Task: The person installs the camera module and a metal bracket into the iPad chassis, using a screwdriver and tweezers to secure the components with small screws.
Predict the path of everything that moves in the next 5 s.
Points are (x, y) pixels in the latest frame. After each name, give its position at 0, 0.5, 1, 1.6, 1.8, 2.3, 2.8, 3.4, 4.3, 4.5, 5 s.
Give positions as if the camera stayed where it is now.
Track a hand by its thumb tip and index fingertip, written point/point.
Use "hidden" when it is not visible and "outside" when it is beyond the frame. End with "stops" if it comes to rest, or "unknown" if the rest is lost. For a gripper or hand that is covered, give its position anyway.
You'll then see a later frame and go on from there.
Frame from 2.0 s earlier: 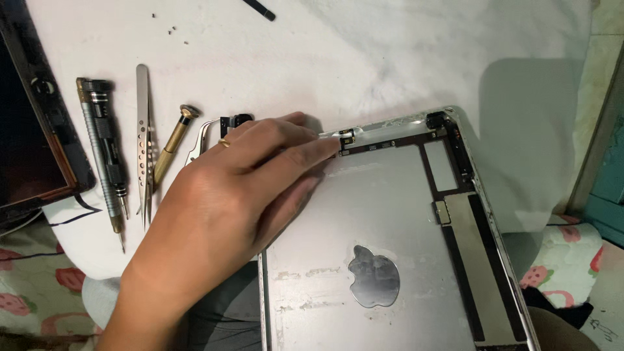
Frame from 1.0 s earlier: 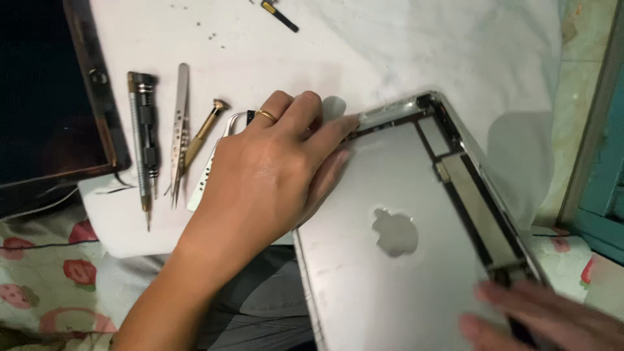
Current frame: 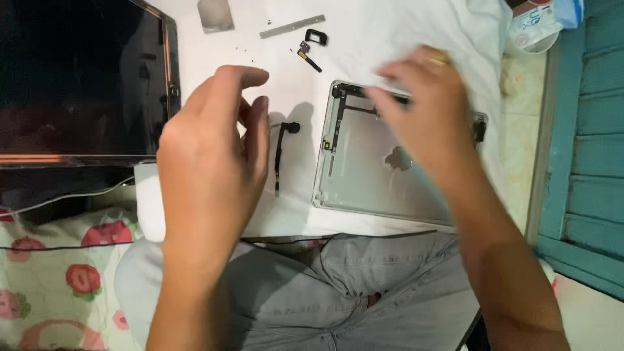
small camera module with short yellow-marked flex cable: (305, 55) (311, 51) (340, 151) (347, 143) (343, 147) (347, 142) (339, 134) (335, 125) (337, 134) (337, 135) (336, 143)
left hand: (258, 108)/(263, 89) (249, 99)/(258, 92) (339, 149)/(341, 144) (343, 148)/(347, 130) (328, 128)/(339, 121) (342, 145)/(337, 135) (338, 141)/(324, 134) (333, 131)/(320, 123) (335, 137)/(324, 130) (336, 137)/(325, 130) (331, 145)/(321, 138)
right hand: (370, 89)/(382, 74) (337, 62)/(338, 68) (356, 127)/(354, 131) (353, 144)/(355, 149) (351, 145)/(354, 151) (355, 142)/(356, 153) (366, 131)/(365, 128) (361, 137)/(356, 116) (362, 143)/(349, 120) (362, 142)/(351, 119) (363, 144)/(350, 125)

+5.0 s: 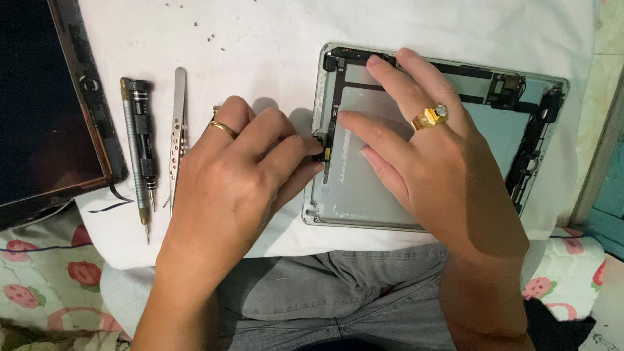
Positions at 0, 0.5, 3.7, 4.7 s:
small camera module with short yellow-marked flex cable: (328, 149) (328, 150) (280, 145) (280, 145)
black headphone jack with long flex cable: hidden hidden (252, 198) (308, 176)
left hand: (319, 155)/(305, 147) (321, 157)/(306, 148) (252, 147)/(238, 139) (282, 189)/(271, 169)
right hand: (368, 146)/(347, 123) (380, 138)/(337, 126) outside (372, 196)/(365, 183)

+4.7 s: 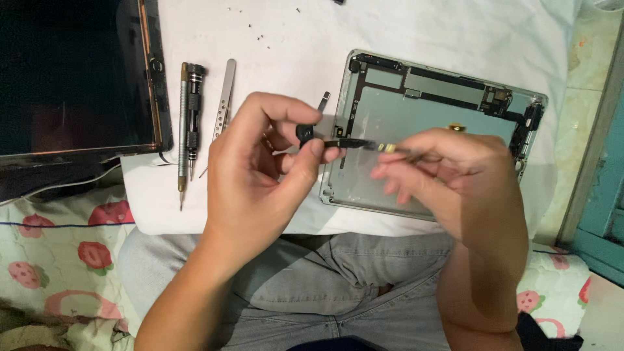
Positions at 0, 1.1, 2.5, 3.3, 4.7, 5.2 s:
black headphone jack with long flex cable: (336, 142) (363, 168) (344, 171) stops
left hand: (320, 144)/(313, 126) (344, 197)/(335, 196) (337, 208)/(329, 190) (336, 209)/(327, 192) (329, 212)/(320, 196) (328, 206)/(319, 194)
right hand: (387, 168)/(381, 157) (388, 137)/(400, 118) (379, 163)/(369, 129) (376, 159)/(359, 130) (381, 142)/(359, 120) (383, 139)/(357, 130)

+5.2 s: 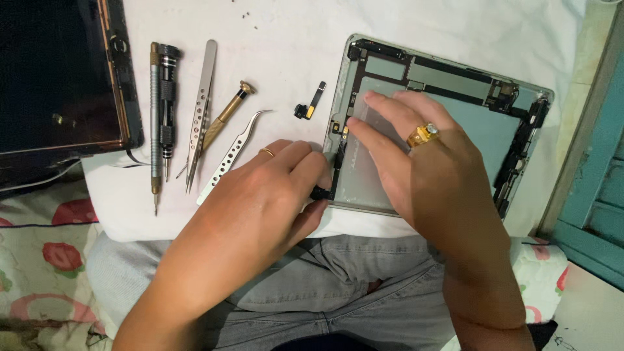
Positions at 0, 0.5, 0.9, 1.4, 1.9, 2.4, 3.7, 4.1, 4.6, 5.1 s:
black headphone jack with long flex cable: (336, 171) (342, 160) (342, 169) (340, 171) (336, 172) (337, 169) (337, 164) (341, 165) stops
left hand: (322, 210)/(312, 198) (324, 187)/(324, 174) (321, 206)/(321, 192) (308, 208)/(312, 191) (311, 186)/(311, 176) (314, 182)/(310, 178) (328, 183)/(315, 181) (323, 174)/(318, 174) (317, 173)/(313, 164) (319, 172)/(314, 167)
right hand: (383, 136)/(355, 126) (397, 135)/(360, 123) (392, 140)/(355, 135) (351, 162)/(351, 142) (327, 208)/(338, 189) (331, 198)/(339, 190) (352, 179)/(345, 175) (342, 184)/(348, 184) (342, 185)/(344, 192) (353, 183)/(350, 195)

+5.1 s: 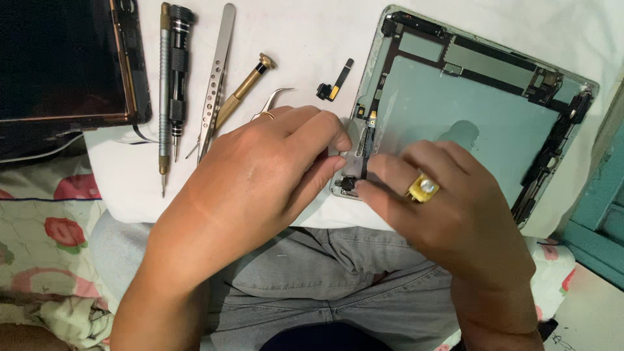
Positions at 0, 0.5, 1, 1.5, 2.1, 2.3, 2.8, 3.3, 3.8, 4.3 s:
black headphone jack with long flex cable: (365, 161) (366, 159) (367, 158) (367, 158) (363, 157) (361, 157) (360, 157) (363, 156) (378, 167) (375, 161)
left hand: (339, 163)/(333, 157) (341, 163)/(333, 159) (341, 163)/(336, 158) (340, 161)/(333, 159) (341, 163)/(335, 157) (327, 170)/(330, 158) (325, 170)/(328, 161) (327, 172)/(330, 164) (332, 137)/(336, 145) (356, 140)/(344, 142)
right hand: (372, 175)/(370, 189) (352, 188)/(368, 176) (356, 187)/(370, 179) (347, 190)/(365, 178) (357, 180)/(369, 175) (347, 177)/(364, 179) (345, 182)/(358, 175) (344, 178)/(360, 176) (400, 146)/(401, 133) (395, 180)/(374, 160)

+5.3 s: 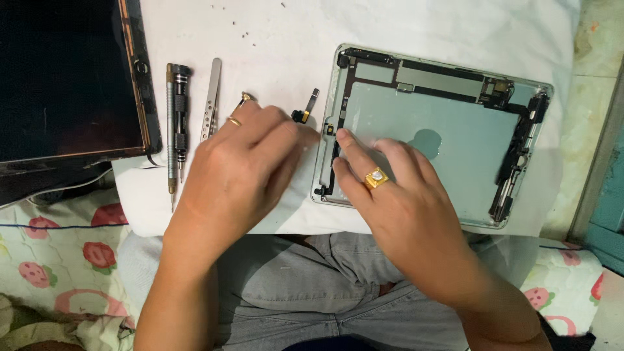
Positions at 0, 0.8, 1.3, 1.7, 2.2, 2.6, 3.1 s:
small camera module with short yellow-marked flex cable: (305, 112) (303, 113) (339, 128) (339, 127) (340, 127) (339, 127) (331, 128)
left hand: (301, 141)/(306, 142) (283, 117)/(279, 113) (332, 129)/(323, 123) (331, 124)/(322, 123) (331, 122)/(321, 126) (304, 115)/(307, 110) (248, 98)/(265, 100)
right hand: (369, 184)/(347, 169) (368, 148)/(361, 138) (372, 143)/(361, 111) (379, 135)/(352, 108) (387, 131)/(352, 109) (378, 131)/(350, 107) (346, 146)/(340, 131)

